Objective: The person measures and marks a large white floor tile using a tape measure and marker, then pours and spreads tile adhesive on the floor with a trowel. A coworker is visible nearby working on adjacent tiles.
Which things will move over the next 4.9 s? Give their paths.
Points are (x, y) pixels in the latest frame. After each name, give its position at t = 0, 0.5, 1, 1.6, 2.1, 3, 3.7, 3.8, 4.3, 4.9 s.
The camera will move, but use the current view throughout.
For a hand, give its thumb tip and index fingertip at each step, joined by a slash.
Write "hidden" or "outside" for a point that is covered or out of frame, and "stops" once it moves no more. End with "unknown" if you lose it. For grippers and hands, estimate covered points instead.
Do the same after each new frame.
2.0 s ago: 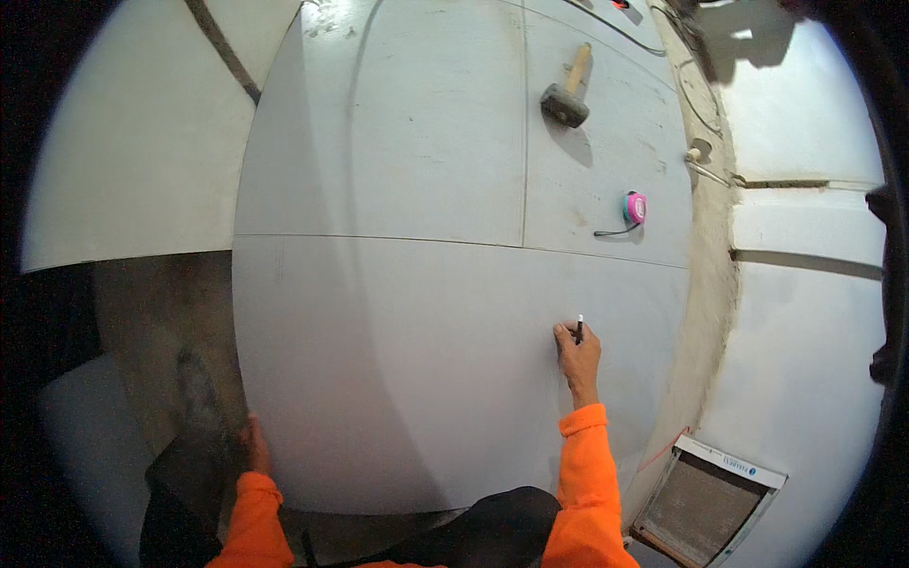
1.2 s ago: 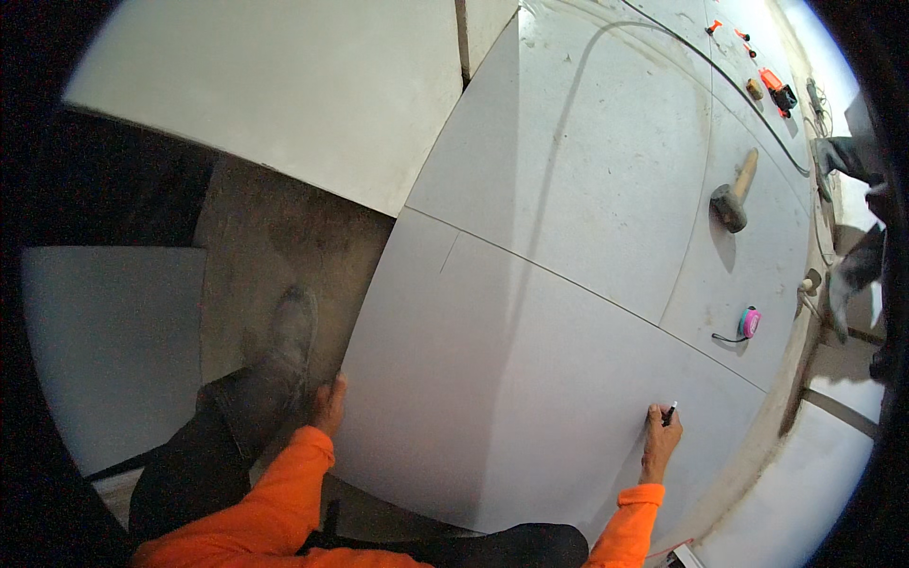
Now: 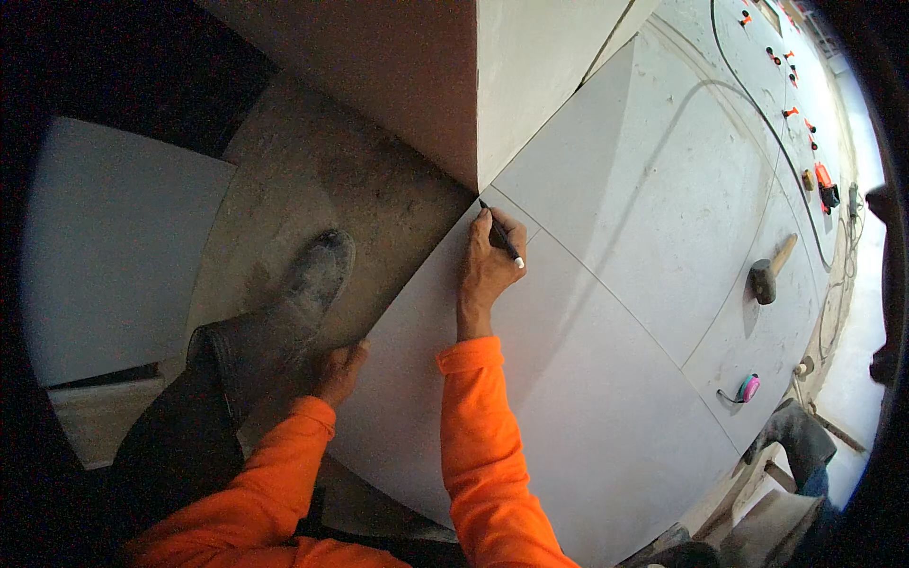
large white floor tile: (547, 405) (544, 404) (542, 405) (543, 404) (541, 402) (492, 377) (488, 377) (504, 383) (538, 408) (583, 430)
black marker with white end: (501, 236) (501, 234) (500, 234) (501, 235) (500, 234) (575, 536) (529, 526) (532, 528) (549, 536) (560, 547)
left hand: (364, 343)/(358, 350) (364, 342)/(358, 350) (364, 343)/(359, 354) (362, 342)/(349, 364) (362, 342)/(349, 362) (362, 301)/(349, 294) (362, 279)/(347, 276) (367, 285)/(356, 278) (423, 324)/(407, 325) (517, 360)/(491, 356)
right hand: (487, 213)/(493, 215) (486, 211)/(492, 212) (486, 211)/(491, 212) (487, 211)/(493, 212) (487, 208)/(493, 211) (573, 533)/(574, 534) (528, 524)/(534, 524) (529, 526)/(533, 526) (547, 533)/(548, 534) (559, 546)/(559, 545)

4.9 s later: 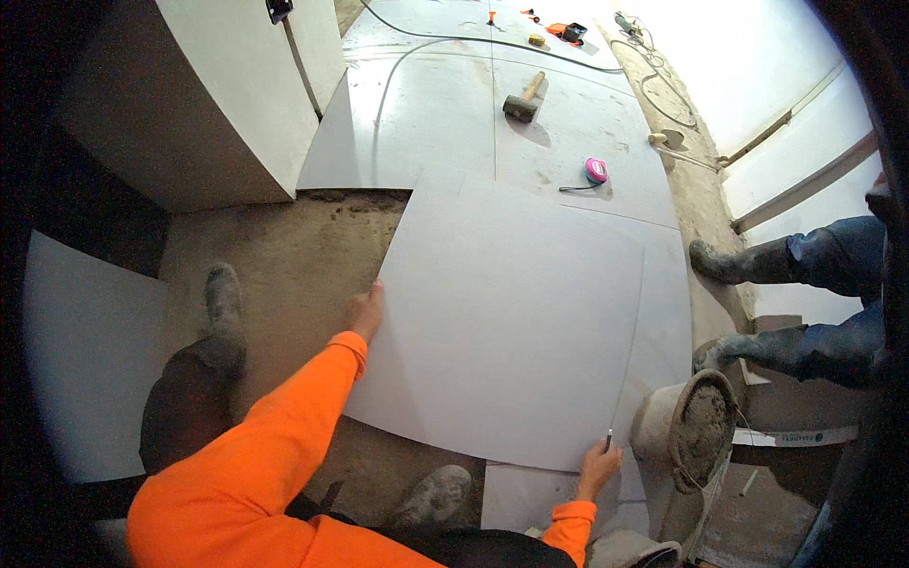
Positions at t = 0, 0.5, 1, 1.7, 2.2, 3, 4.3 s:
large white floor tile: (504, 319) (504, 326) (528, 320) (522, 329) (499, 174) stops
black marker with white end: (608, 442) (605, 439) (600, 440) (595, 440) (548, 334) (591, 166) (520, 168)
pink and teal tape measure: (595, 172) (595, 172) (595, 172) (595, 172) (595, 172) (589, 167) (422, 240)
left hand: (377, 280)/(374, 303) (379, 278)/(371, 300) (410, 271)/(400, 288) (402, 243)/(383, 255) (142, 299)/(140, 292) (352, 187)/(347, 199) (442, 235)/(441, 247)
right hand: (603, 440)/(606, 442) (598, 441)/(605, 442) (597, 448)/(614, 444) (592, 448)/(607, 443) (540, 331)/(545, 336) (580, 168)/(600, 162) (500, 169)/(507, 187)

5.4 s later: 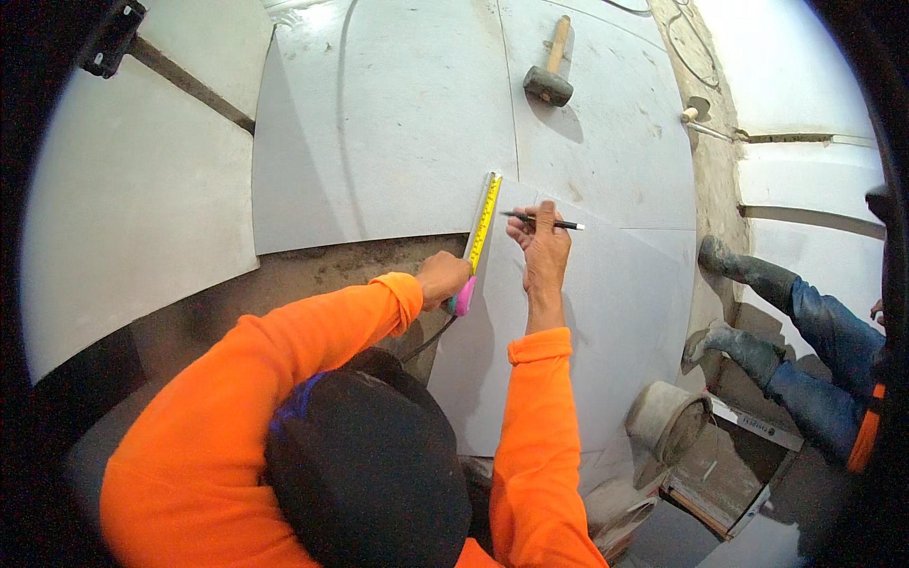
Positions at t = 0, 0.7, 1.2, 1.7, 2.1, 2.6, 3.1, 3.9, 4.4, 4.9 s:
black marker with white end: (544, 220) (528, 200) (529, 190) (537, 194) (583, 259) (561, 241) (584, 268) (565, 220) (562, 216) (571, 229)
pink and teal tape measure: (462, 295) (454, 294) (455, 294) (455, 295) (466, 298) (467, 300) (500, 305) (505, 309) stops
left hand: (469, 272)/(453, 281) (469, 268)/(464, 286) (467, 267)/(465, 285) (466, 266)/(466, 286) (475, 274)/(468, 287) (468, 283)/(462, 280) (496, 285)/(494, 288) (502, 290)/(501, 292) (498, 301)/(500, 293) (503, 295)/(499, 294)
right hand: (541, 205)/(528, 212) (505, 189)/(506, 185) (503, 187)/(507, 186) (513, 189)/(516, 186) (565, 243)/(567, 240) (542, 227)/(546, 221) (568, 253)/(570, 247) (546, 209)/(551, 208) (544, 209)/(549, 206) (553, 219)/(557, 216)

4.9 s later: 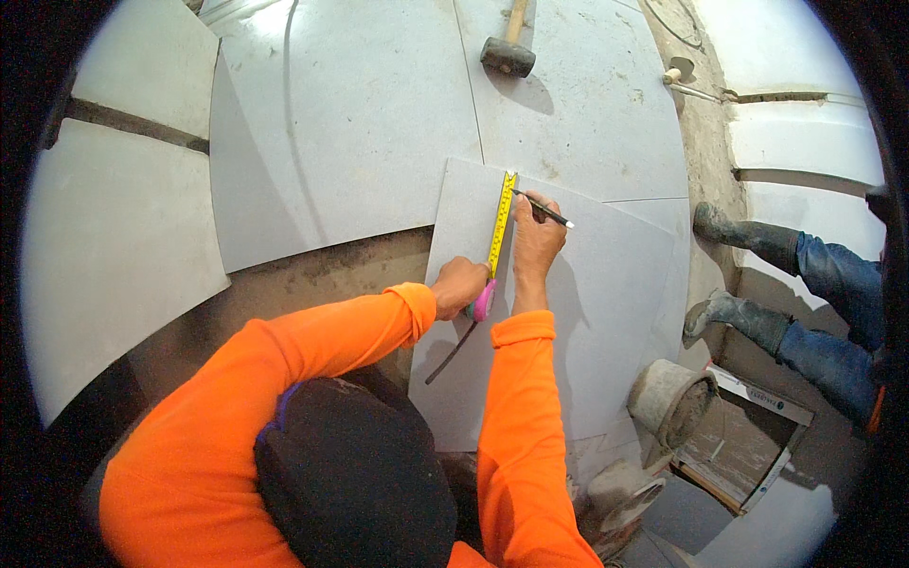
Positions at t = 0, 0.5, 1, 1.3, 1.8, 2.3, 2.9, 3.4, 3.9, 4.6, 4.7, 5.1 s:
black marker with white end: (544, 209) (634, 322) (527, 263) (550, 283) (592, 388) (612, 450) (586, 479) (555, 287) (526, 224) (541, 330) stops
pink and teal tape measure: (483, 300) (493, 299) (523, 269) (551, 312) (569, 342) stops
small rectangular tile offcut: hidden hidden hidden hidden hidden (611, 429) (564, 435) (514, 248) (488, 209) (483, 144) stops
left hand: (480, 282)/(477, 282) (504, 263)/(495, 268) (500, 230)/(499, 246) (463, 223)/(469, 210) (399, 205)/(399, 191) (429, 230)/(429, 227) (505, 317)/(498, 325) (477, 178)/(471, 195) (483, 179)/(451, 169) (496, 134)/(458, 111) stops
right hand: (523, 200)/(528, 196) (631, 301)/(625, 294) (501, 275)/(514, 269) (530, 290)/(533, 300) (601, 374)/(605, 395) (599, 434)/(598, 440) (548, 481)/(581, 475) (541, 327)/(574, 271) (539, 269)/(558, 199) (511, 333)/(547, 322) stops

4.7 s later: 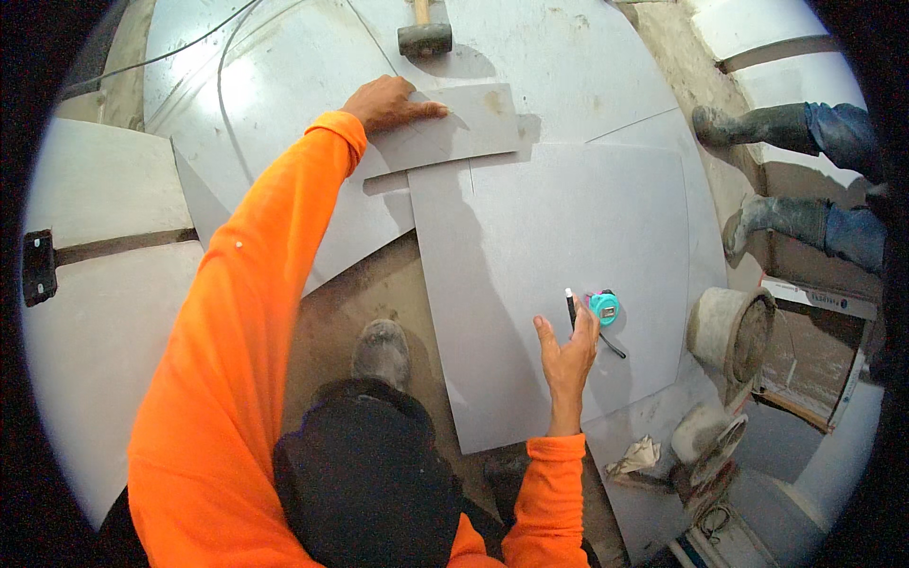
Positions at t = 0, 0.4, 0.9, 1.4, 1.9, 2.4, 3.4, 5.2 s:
black marker with white end: (571, 307) (572, 309) (566, 310) (559, 304) (547, 289) (496, 213) (440, 187) (448, 195)
right hand: (538, 320)/(576, 297) (538, 319)/(576, 300) (533, 321)/(570, 301) (524, 317)/(559, 295) (513, 303)/(547, 280) (485, 208)/(479, 209) (429, 189)/(433, 179) (434, 195)/(439, 186)

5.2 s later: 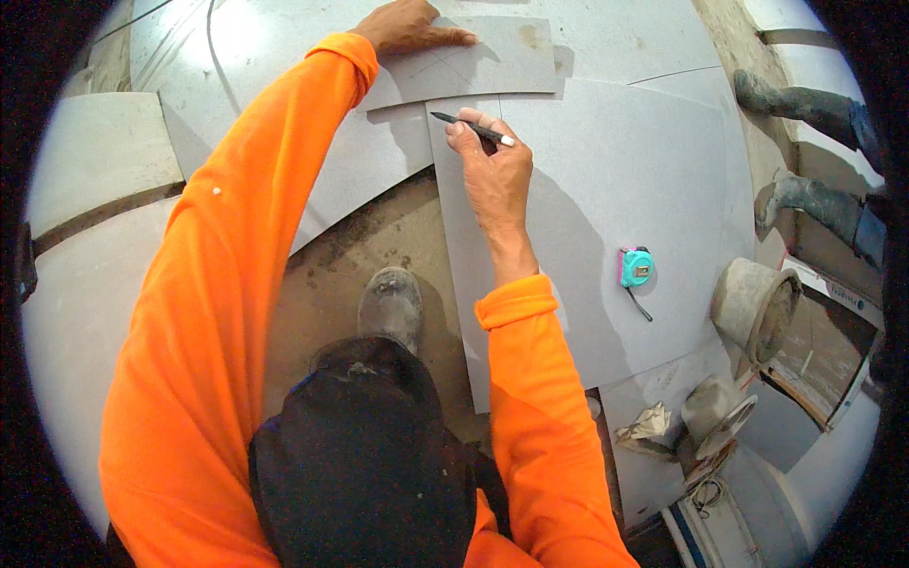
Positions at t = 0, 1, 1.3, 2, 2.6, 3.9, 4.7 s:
black marker with white end: (473, 128) (478, 129) (472, 119) (464, 112) (578, 144) (660, 367) (671, 421)
pink and teal tape measure: (636, 266) (636, 266) (636, 266) (636, 266) (636, 266) (662, 373) hidden
small rectangular tile offcut: (462, 60) (461, 59) (461, 59) (461, 60) (456, 59) (437, 220) (651, 380)
left hand: (470, 39)/(421, 35) (469, 40)/(419, 35) (470, 41)/(417, 37) (470, 43)/(420, 38) (464, 38)/(414, 33) (404, 292)/(404, 227) (653, 376)/(632, 371)
right hand: (457, 128)/(463, 119) (464, 124)/(465, 118) (460, 117)/(463, 108) (455, 112)/(458, 104) (574, 141)/(568, 134) (648, 380)/(667, 358) (669, 418)/(672, 413)

